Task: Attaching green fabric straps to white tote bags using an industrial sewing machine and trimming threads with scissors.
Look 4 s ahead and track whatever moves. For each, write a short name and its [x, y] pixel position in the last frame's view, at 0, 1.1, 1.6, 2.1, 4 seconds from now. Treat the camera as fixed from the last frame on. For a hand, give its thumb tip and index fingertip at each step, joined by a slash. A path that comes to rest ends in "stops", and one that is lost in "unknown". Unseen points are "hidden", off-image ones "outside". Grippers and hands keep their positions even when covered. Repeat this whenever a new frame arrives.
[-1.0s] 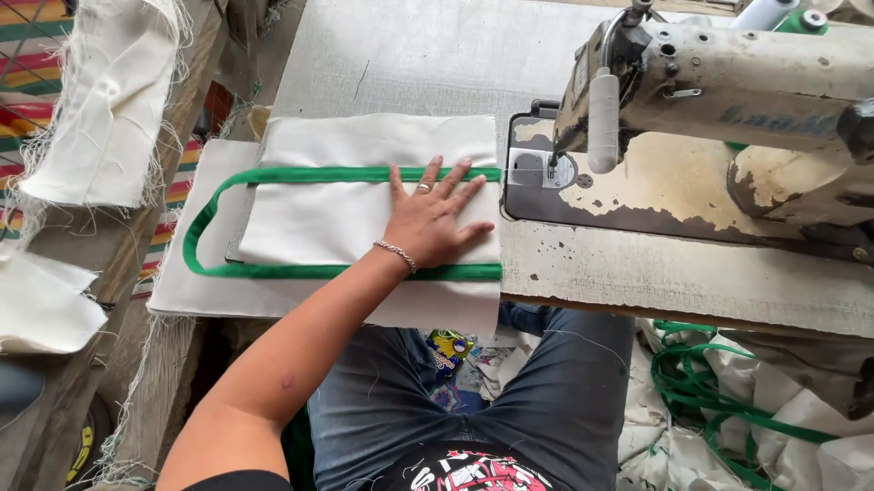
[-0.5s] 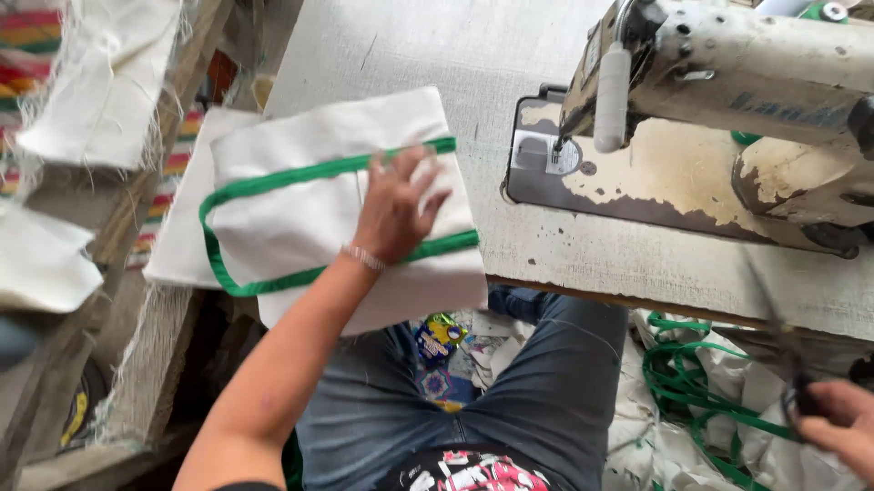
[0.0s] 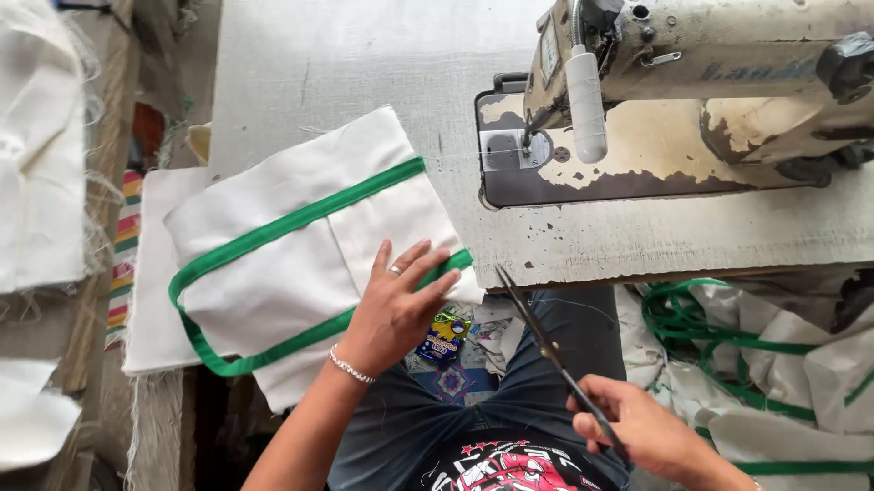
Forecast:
white tote bag panel with green strap: [325, 256] [331, 259] [338, 273] [343, 283] [365, 289]
black-handled scissors: [557, 361] [501, 333] [485, 317] [474, 293] hidden
left hand: [447, 294]/[458, 279] [430, 309]/[454, 291] [436, 338]/[455, 324] [435, 354]/[454, 339] [175, 395]/[180, 389]
right hand: [574, 419]/[573, 415] [506, 382]/[522, 400] [482, 355]/[495, 372] [469, 329]/[468, 342] [612, 208]/[620, 216]

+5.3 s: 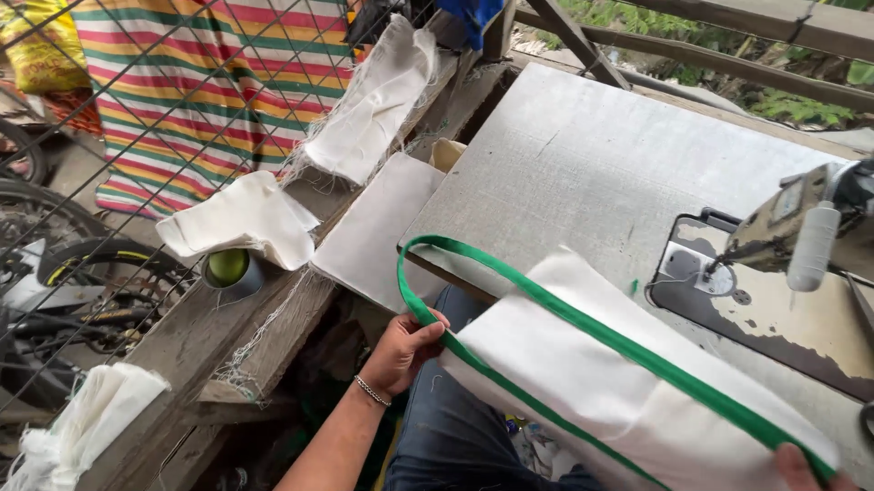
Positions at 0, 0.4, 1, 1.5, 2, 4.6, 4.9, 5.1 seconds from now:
white tote bag panel with green strap: [628, 389] [713, 434] [795, 488] [793, 467] [755, 443] outside stops
left hand: [445, 329]/[447, 327] [475, 318]/[484, 326] [506, 308]/[503, 311] [464, 283]/[466, 295] [500, 308]/[523, 312] unknown

